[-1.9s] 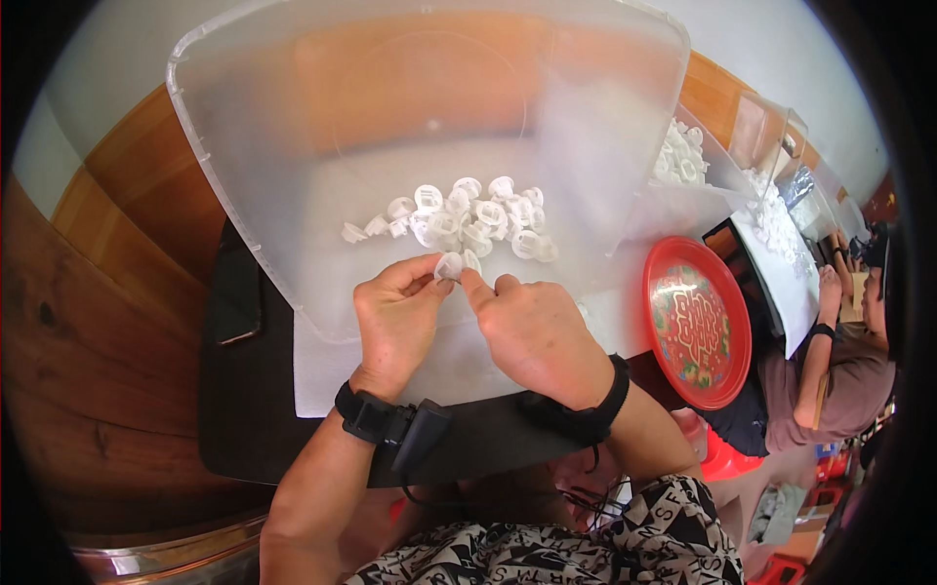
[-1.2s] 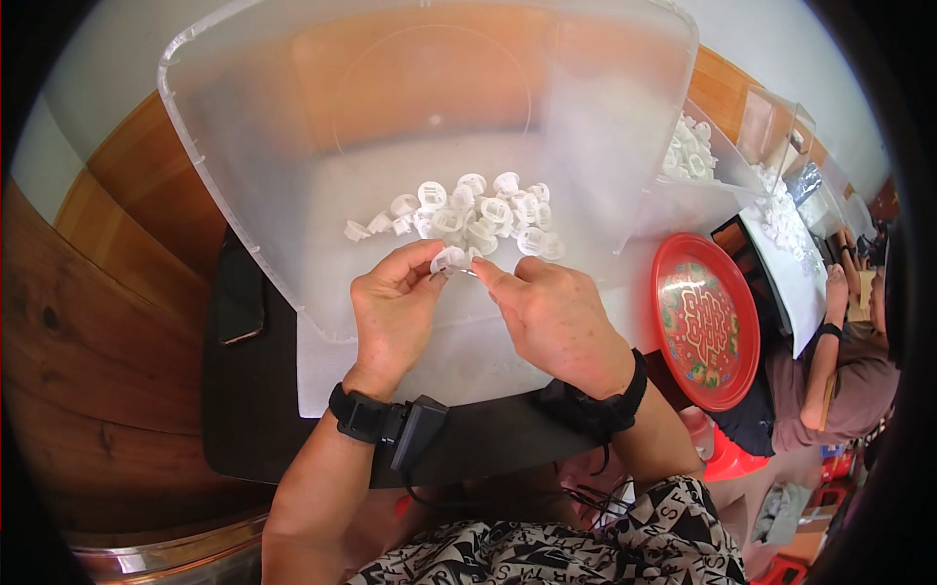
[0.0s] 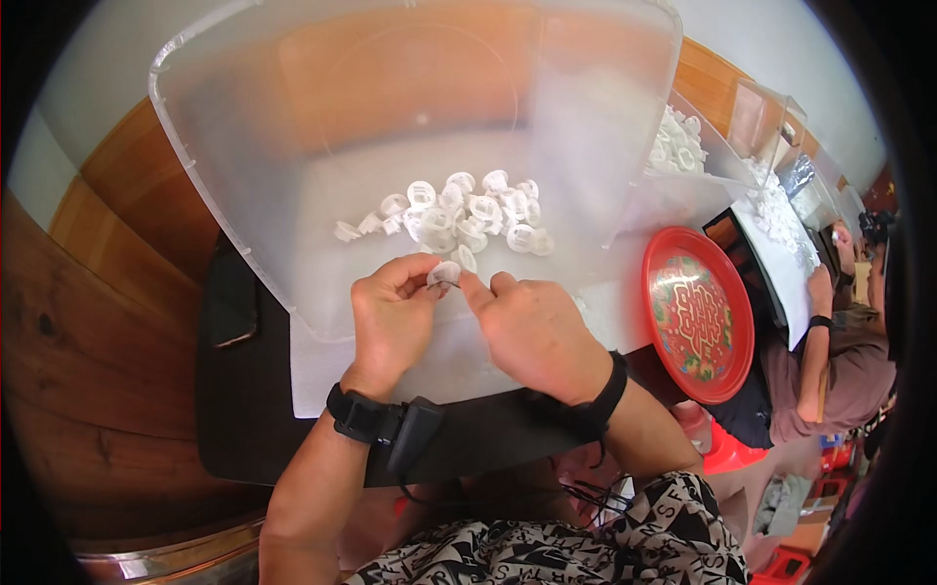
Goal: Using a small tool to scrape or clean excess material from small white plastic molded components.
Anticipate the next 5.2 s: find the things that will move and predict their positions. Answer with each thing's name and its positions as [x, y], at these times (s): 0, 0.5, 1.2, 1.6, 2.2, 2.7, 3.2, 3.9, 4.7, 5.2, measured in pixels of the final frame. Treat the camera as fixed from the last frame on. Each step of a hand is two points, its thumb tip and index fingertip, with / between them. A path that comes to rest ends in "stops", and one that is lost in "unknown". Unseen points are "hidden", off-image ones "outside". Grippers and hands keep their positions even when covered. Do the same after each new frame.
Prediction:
small scraping tool with purple handle: [457, 285] [464, 270] [459, 276] [460, 283] [457, 281] [468, 284] [809, 163] [518, 210] [506, 239] [502, 253]
round white plastic molded part: [444, 273] [427, 258] [431, 262] [431, 271] [434, 263] [446, 274] [778, 125] hidden hidden hidden
left hand: [435, 283]/[439, 259] [426, 273]/[425, 242] [431, 273]/[429, 245] [429, 276]/[432, 252] [424, 274]/[430, 243] [439, 289]/[438, 258] [399, 259]/[396, 234] [430, 289]/[425, 256] [445, 294]/[441, 276] [461, 297]/[456, 262]
right hand: [496, 319]/[486, 285] [486, 294]/[474, 266] [482, 303]/[471, 269] [482, 305]/[462, 276] [477, 301]/[466, 275] [457, 298]/[469, 284] [781, 136]/[766, 149] [504, 221]/[502, 213] [490, 248]/[487, 263] [484, 265]/[474, 259]

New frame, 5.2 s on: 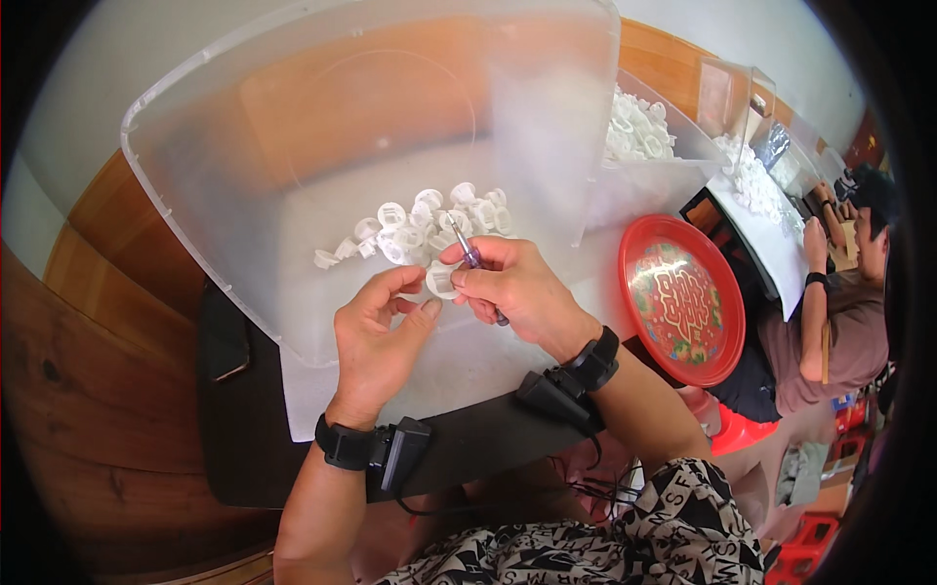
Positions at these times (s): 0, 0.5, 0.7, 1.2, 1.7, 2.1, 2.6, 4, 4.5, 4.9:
small scraping tool with purple handle: [473, 263] [468, 271] [468, 268] [460, 269] [439, 282] [438, 289] stops
round white plastic molded part: [442, 279] [434, 287] [435, 286] [430, 283] [389, 272] [393, 271] [392, 272] [411, 283] [403, 276] [399, 272]
left hand: [438, 310]/[429, 277] [426, 310]/[427, 268] [424, 305]/[426, 266] [421, 300]/[427, 267] [381, 281]/[383, 253] [383, 281]/[386, 253] [383, 281]/[386, 252] [404, 291]/[406, 266] [401, 288]/[403, 265] [395, 283]/[394, 259]
right hand: [456, 277]/[448, 272] [452, 286]/[442, 281] [451, 286]/[447, 285] [447, 292]/[446, 291] [447, 299]/[434, 269] [451, 305]/[425, 267] [449, 301]/[412, 269] [463, 310]/[434, 275] [456, 306]/[435, 296] [442, 300]/[421, 301]

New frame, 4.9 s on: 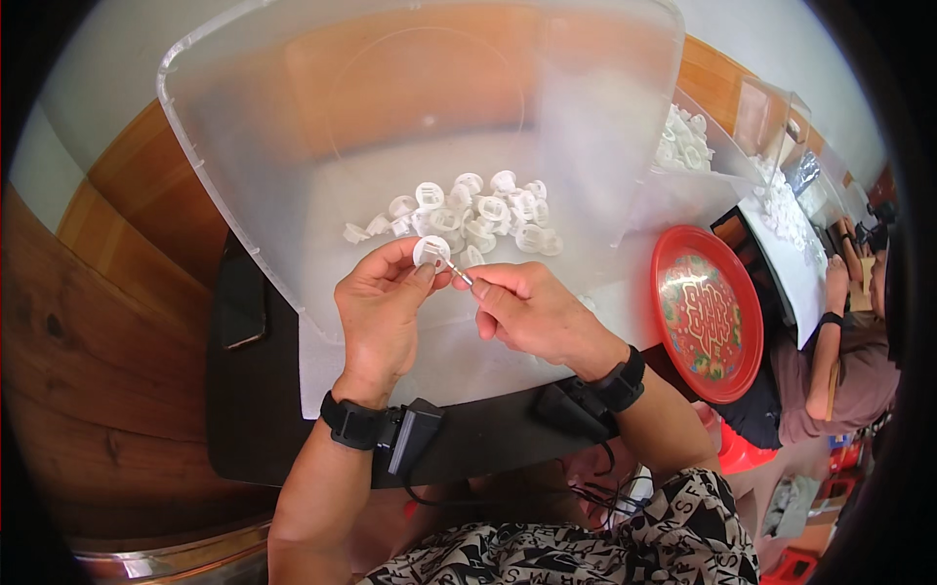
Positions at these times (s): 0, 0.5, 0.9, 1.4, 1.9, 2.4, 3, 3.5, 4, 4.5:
small scraping tool with purple handle: [466, 279] [464, 285] [463, 290] [481, 269] [472, 279] [474, 286] [474, 275] [469, 275] stops
round white plastic molded part: [432, 254] [436, 257] [450, 272] [434, 263] [438, 261] [440, 266] [442, 261] [436, 259] [441, 263] [445, 266]
left hand: [428, 265]/[428, 241] [432, 269]/[433, 244] [447, 281]/[448, 265] [429, 270]/[433, 251] [433, 269]/[436, 244] [436, 274]/[438, 249] [436, 272]/[438, 246] [426, 273]/[430, 241] [435, 276]/[437, 244] [440, 280]/[439, 250]
right hand: [475, 288]/[452, 287] [475, 298]/[467, 308] [504, 317]/[492, 294] [506, 298]/[496, 265] [495, 306]/[489, 285] [495, 306]/[472, 278] [495, 300]/[483, 275] [495, 297]/[478, 271] [504, 303]/[480, 269] [510, 315]/[488, 272]

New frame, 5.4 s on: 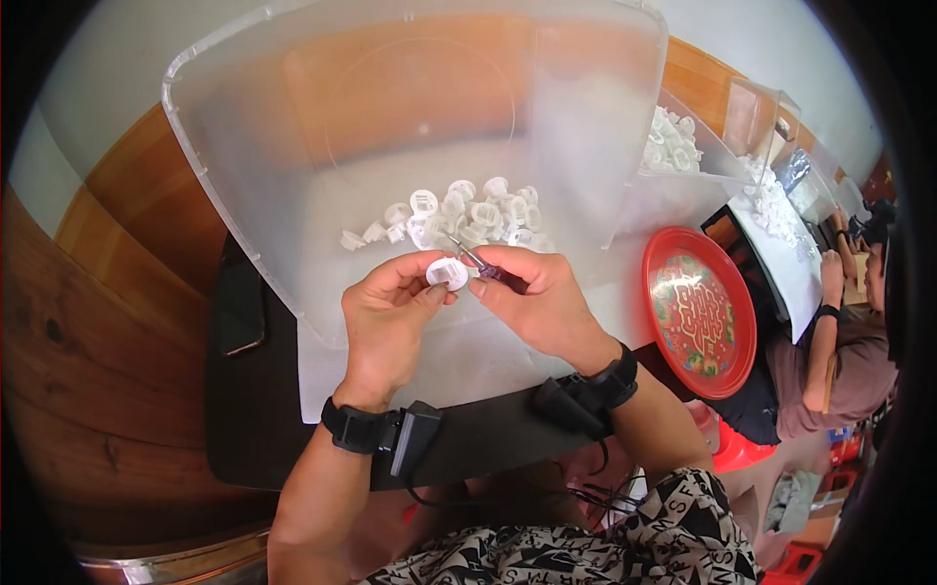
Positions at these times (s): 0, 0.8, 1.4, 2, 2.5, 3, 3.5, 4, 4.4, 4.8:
small scraping tool with purple handle: [488, 269] [488, 261] [491, 276] [768, 128] [462, 252] [470, 260] [503, 256] [502, 263] [494, 264] [493, 260]
round white plastic molded part: [467, 263] [467, 263] [467, 263] [467, 263] [457, 263] [447, 264] [450, 273] [447, 276] [443, 276] [457, 293]
left hand: [444, 281]/[446, 252] [440, 277]/[463, 265] [438, 285]/[458, 260] [445, 278]/[445, 259] [423, 269]/[430, 251] [445, 285]/[447, 247] [459, 309]/[447, 246] [453, 304]/[439, 249] [447, 305]/[437, 251] [458, 309]/[461, 274]
right hand: [479, 285]/[467, 260] [474, 279]/[472, 290] [474, 299]/[472, 283] [742, 101]/[735, 93] [466, 267]/[482, 264] [457, 284]/[467, 289] [473, 276]/[466, 264] [470, 278]/[466, 274] [467, 281]/[459, 274] [470, 270]/[467, 280]

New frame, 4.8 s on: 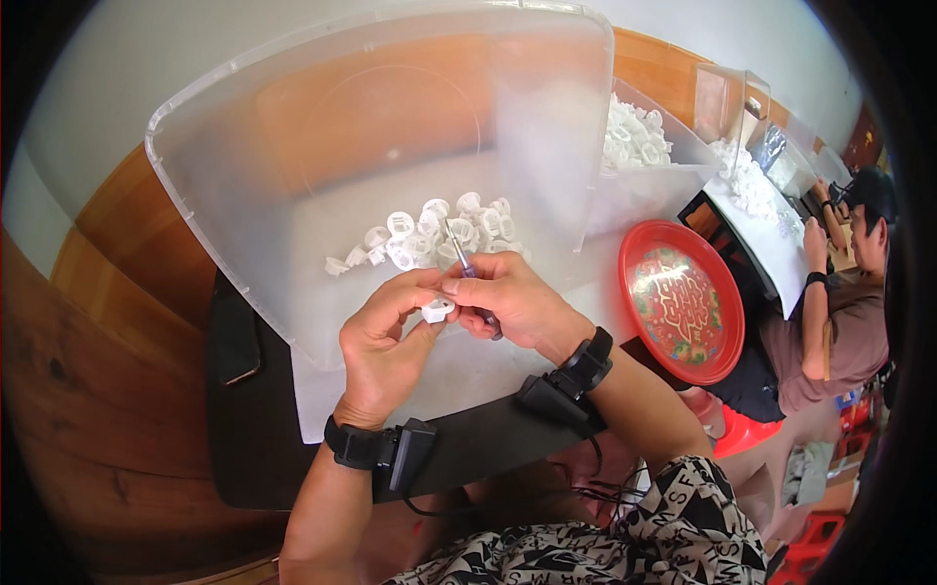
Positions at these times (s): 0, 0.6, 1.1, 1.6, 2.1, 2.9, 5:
small scraping tool with purple handle: [470, 273] [487, 271] [459, 289] [451, 300] stops
round white plastic molded part: [438, 309] [442, 290] [411, 283] [411, 282] [410, 285] [417, 285] [427, 294]
left hand: [441, 323]/[439, 290] [449, 312]/[443, 276] [397, 289]/[401, 262] [398, 288]/[403, 262] [400, 289]/[405, 264] [415, 295]/[415, 271] [427, 304]/[428, 281]
right hand: [449, 286]/[448, 295] [458, 287]/[459, 285] [467, 302]/[447, 265] [469, 316]/[434, 272] [465, 310]/[428, 280] [475, 314]/[449, 288] [473, 319]/[459, 310]

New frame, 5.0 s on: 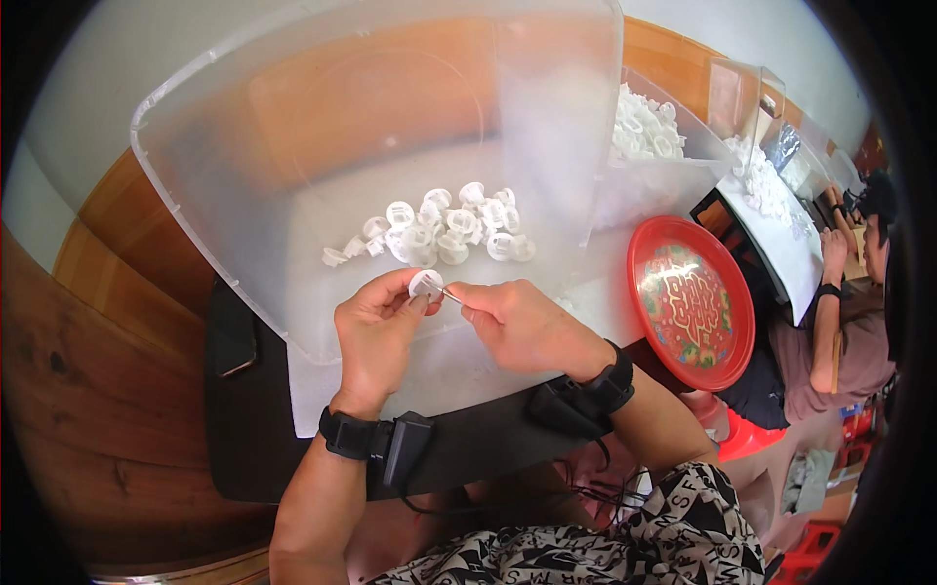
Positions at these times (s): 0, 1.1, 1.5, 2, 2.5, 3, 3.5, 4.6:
small scraping tool with purple handle: [454, 298] [449, 300] [446, 305] [450, 295] [450, 296] [448, 301] [467, 274] [452, 297]
right hand: [474, 315]/[459, 304] [464, 314]/[454, 310] [491, 331]/[478, 310] [496, 322]/[466, 286] [499, 324]/[466, 285] [506, 332]/[473, 293] [485, 294]/[468, 274] [472, 317]/[463, 296]

